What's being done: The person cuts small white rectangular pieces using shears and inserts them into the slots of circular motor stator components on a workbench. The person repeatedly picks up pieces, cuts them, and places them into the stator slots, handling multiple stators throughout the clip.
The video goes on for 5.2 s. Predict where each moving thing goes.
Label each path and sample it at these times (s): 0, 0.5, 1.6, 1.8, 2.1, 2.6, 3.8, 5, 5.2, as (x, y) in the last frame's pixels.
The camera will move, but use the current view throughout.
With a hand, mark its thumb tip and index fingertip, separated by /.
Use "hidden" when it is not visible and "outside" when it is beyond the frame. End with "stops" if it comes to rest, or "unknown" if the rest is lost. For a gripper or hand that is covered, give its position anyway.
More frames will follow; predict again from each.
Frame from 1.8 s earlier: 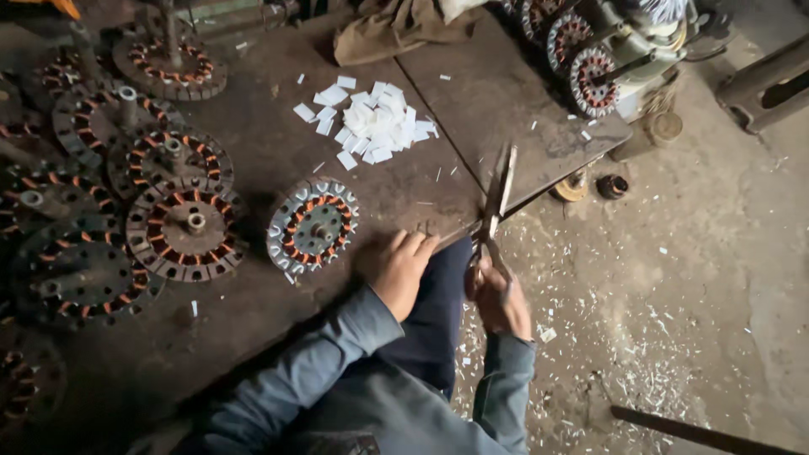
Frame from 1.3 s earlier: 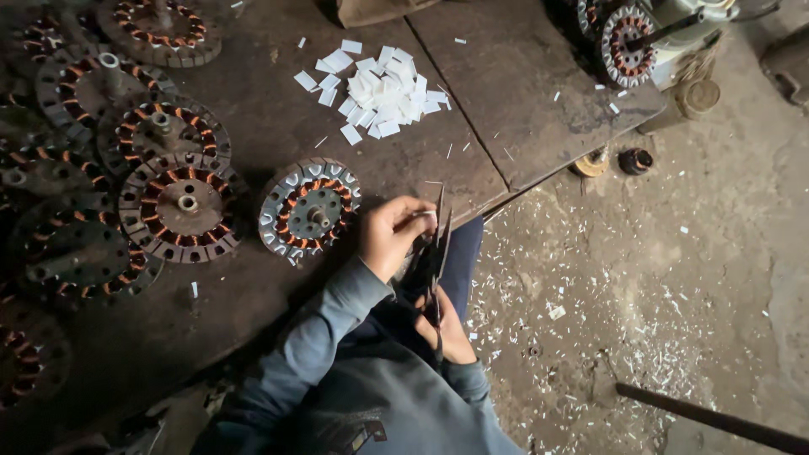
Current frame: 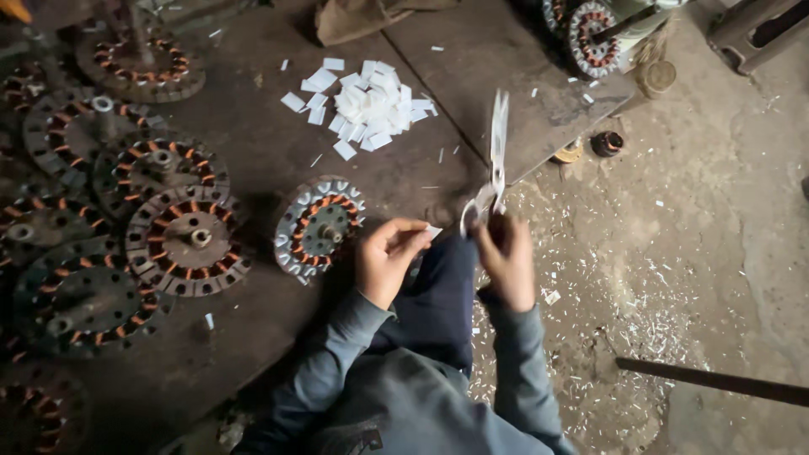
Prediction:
large metal shears: (496, 179) (475, 149) (475, 149) (475, 149) (475, 149) (468, 134) (433, 298) (455, 138) (455, 138)
stator lined with white inserts: (320, 229) (320, 229) (286, 189) (288, 188) (287, 195) (306, 217) stops
small white insulation piece: (432, 233) (378, 252) (260, 197) (279, 209) (306, 226) (351, 253) (430, 242) (331, 248) (309, 258)
left hand: (426, 236)/(426, 227) (369, 264)/(366, 255) (258, 227)/(246, 213) (259, 226)/(243, 201) (278, 242)/(265, 221) (343, 254)/(351, 244) (431, 243)/(429, 237) (329, 259)/(316, 261) (311, 258)/(298, 259)
right hand: (473, 228)/(481, 222) (390, 258)/(388, 249) (273, 205)/(262, 189) (270, 198)/(257, 181) (288, 233)/(281, 205) (413, 162)/(450, 150) (416, 316)/(417, 306) (347, 260)/(340, 242) (323, 262)/(309, 246)

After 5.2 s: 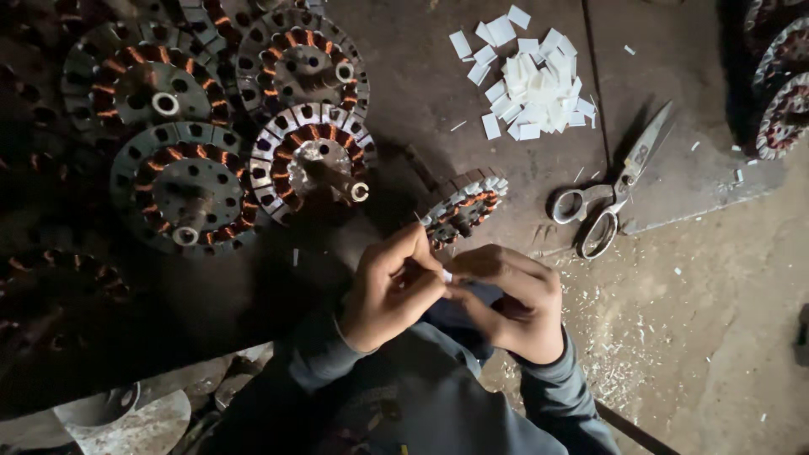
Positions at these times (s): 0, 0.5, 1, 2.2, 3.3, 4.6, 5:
stator lined with white inserts: (463, 210) (448, 189) (442, 190) (543, 298) (799, 282) outside outside
small white insulation piece: (446, 276) (434, 202) hidden hidden hidden hidden hidden
left hand: (444, 272)/(431, 268) (416, 212)/(416, 176) (428, 218)/(421, 178) (494, 310)/(525, 302) outside outside unknown
right hand: (459, 289)/(460, 270) (451, 202)/(452, 185) (458, 203)/(455, 188) (529, 224)/(521, 232) (767, 271)/(739, 270) outside outside

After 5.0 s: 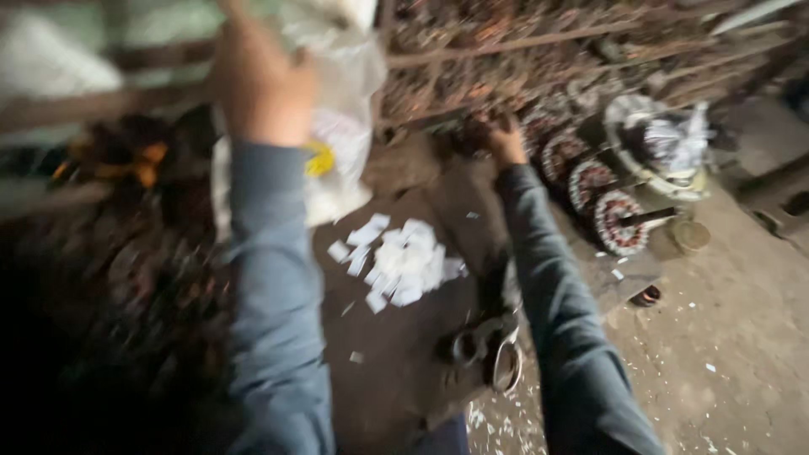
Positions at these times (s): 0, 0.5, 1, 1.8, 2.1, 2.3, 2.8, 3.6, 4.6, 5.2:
large metal shears: (503, 326) (503, 326) (503, 326) (503, 326) (468, 281) (484, 284) (505, 324) (464, 395) (461, 417) (495, 295)
stator lined with white inserts: (478, 133) (343, 212) (343, 212) (343, 212) (343, 212) (343, 212) hidden hidden hidden hidden
copper-wound stator with shaft: (154, 403) (154, 403) (178, 378) (310, 397) (310, 413) stops
plastic bag with yellow label: (316, 139) (261, 213) (261, 213) (261, 213) (261, 213) (261, 213) (261, 213) hidden hidden hidden
small white insulation piece: hidden hidden hidden hidden hidden hidden hidden (457, 340) (457, 356) (450, 400)
left hand: (299, 53)/outside (323, 417)/(318, 394) (211, 357)/(194, 347) (257, 397)/(257, 369) (277, 391)/(268, 373) (335, 406)/(323, 380) (381, 273)/(369, 258) (448, 345)/(445, 344) (461, 363)/(458, 355) (442, 410)/(441, 397)
right hand: (483, 112)/(490, 109) (452, 291)/(446, 288) (429, 393)/(420, 392) (349, 355)/(342, 347) (426, 323)/(431, 306) (450, 323)/(465, 312) (487, 376)/(503, 371) outside/(453, 445) outside/(442, 453) (485, 355)/(489, 341)

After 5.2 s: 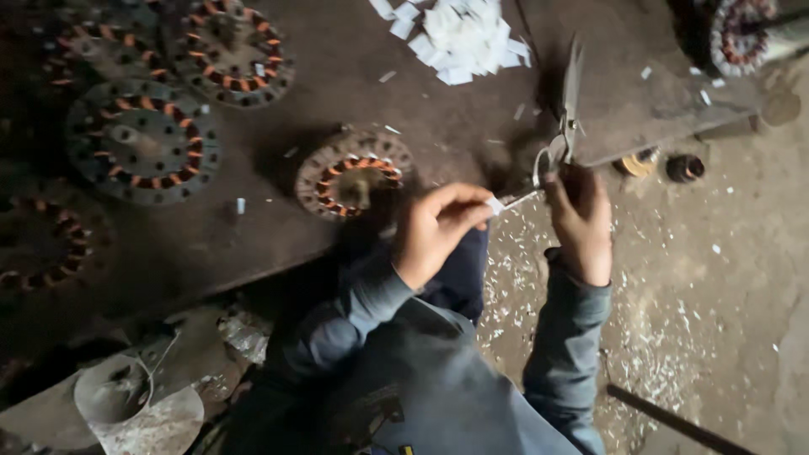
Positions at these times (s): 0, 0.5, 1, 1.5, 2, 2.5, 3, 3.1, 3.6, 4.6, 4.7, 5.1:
large metal shears: (566, 130) (535, 102) (535, 102) (535, 102) (535, 102) (535, 102) (535, 102) (535, 102) (542, 101) (456, 255) (435, 247) (437, 259)
copper-wound stator with shaft: (354, 176) (354, 176) (354, 176) (337, 112) (366, 138) (373, 151) (369, 155) (354, 139) (248, 146) stops
small white insulation piece: (494, 205) (378, 172) (302, 124) (301, 90) (355, 139) (361, 148) (359, 147) hidden hidden (260, 110) stops
small white insulation piece: hidden hidden hidden hidden hidden hidden hidden hidden hidden hidden (444, 148) (432, 182)
left hand: (483, 211)/(485, 200) (400, 200)/(396, 190) (349, 168)/(339, 165) (330, 137)/(330, 107) (361, 170)/(361, 137) (392, 201)/(377, 158) (387, 200)/(374, 160) (371, 181)/(363, 146) (271, 119)/(266, 93) (464, 121)/(460, 115) (440, 157)/(439, 151) (430, 192)/(430, 185)
right hand: (537, 182)/(545, 171) (425, 200)/(424, 191) (354, 173)/(355, 149) (362, 139)/(364, 124) (399, 183)/(409, 175) (411, 195)/(429, 163) (403, 187)/(417, 169) (389, 172)/(397, 153) (502, 121)/(528, 102) (436, 283)/(441, 268) (420, 292)/(425, 265) (415, 280)/(426, 274)

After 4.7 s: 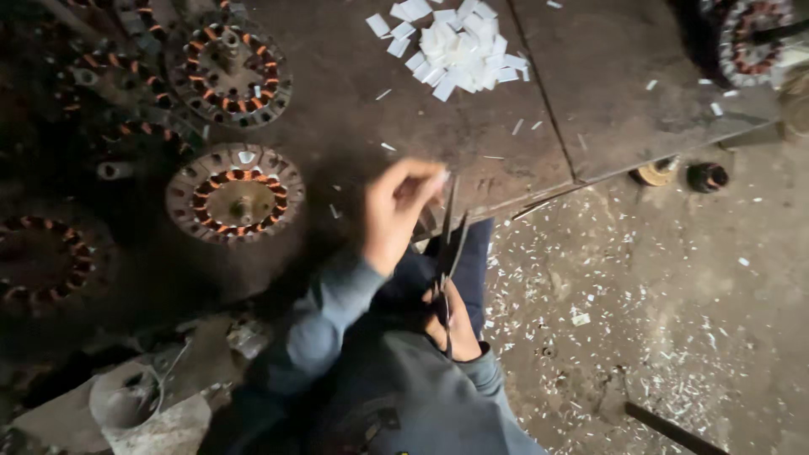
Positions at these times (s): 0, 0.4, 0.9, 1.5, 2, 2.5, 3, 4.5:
large metal shears: (446, 263) (448, 271) (451, 274) (447, 263) (453, 265) (450, 275) stops
small white insulation piece: (444, 176) (437, 209) (446, 212) (374, 206) (370, 206) stops
small white insulation piece: hidden hidden hidden hidden hidden (454, 210) (456, 215) (460, 230)
left hand: (443, 181)/(442, 174) (436, 214)/(436, 206) (449, 219)/(450, 213) (377, 193)/(380, 186) (458, 74)/(460, 72) (455, 213)/(461, 203) (460, 219)/(459, 209) (459, 229)/(460, 220)
right hand: (429, 312)/(435, 283) (425, 298)/(437, 292) (433, 302)/(434, 295) (423, 294)/(423, 274) (419, 291)/(432, 281) (415, 294)/(431, 288) (420, 296)/(431, 293) (414, 289)/(429, 288)

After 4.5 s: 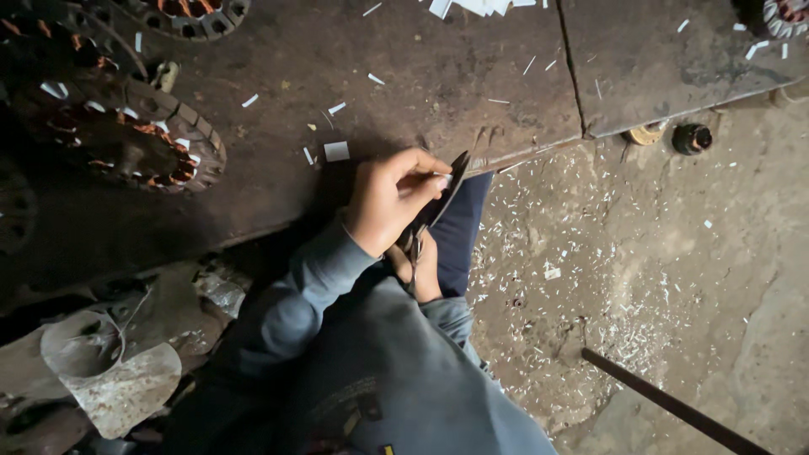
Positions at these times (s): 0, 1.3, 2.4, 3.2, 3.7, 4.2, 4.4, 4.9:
large metal shears: (423, 227) (423, 227) (422, 227) (381, 264) (378, 258) stops
copper-wound stator with shaft: (126, 136) (126, 136) (126, 136) (126, 136) (126, 136) (126, 136) (126, 136) (231, 89)
small white insulation piece: (444, 181) (350, 131) stops
small white insulation piece: hidden hidden (439, 180) (354, 210) (351, 203) (317, 210) (286, 242) (361, 185)
left hand: (443, 179)/(444, 169) (419, 202)/(441, 161) (441, 185)/(441, 174) (345, 215)/(348, 199) (342, 218)/(344, 215) (325, 215)/(305, 222) (281, 231)/(267, 230) (222, 141)/(201, 106)
right hand: (384, 241)/(400, 240) (380, 247)/(392, 240) (389, 247)/(391, 232) (418, 281)/(397, 245) (366, 206)/(366, 194) (319, 231)/(314, 209) (300, 252)/(294, 231) (367, 201)/(377, 194)

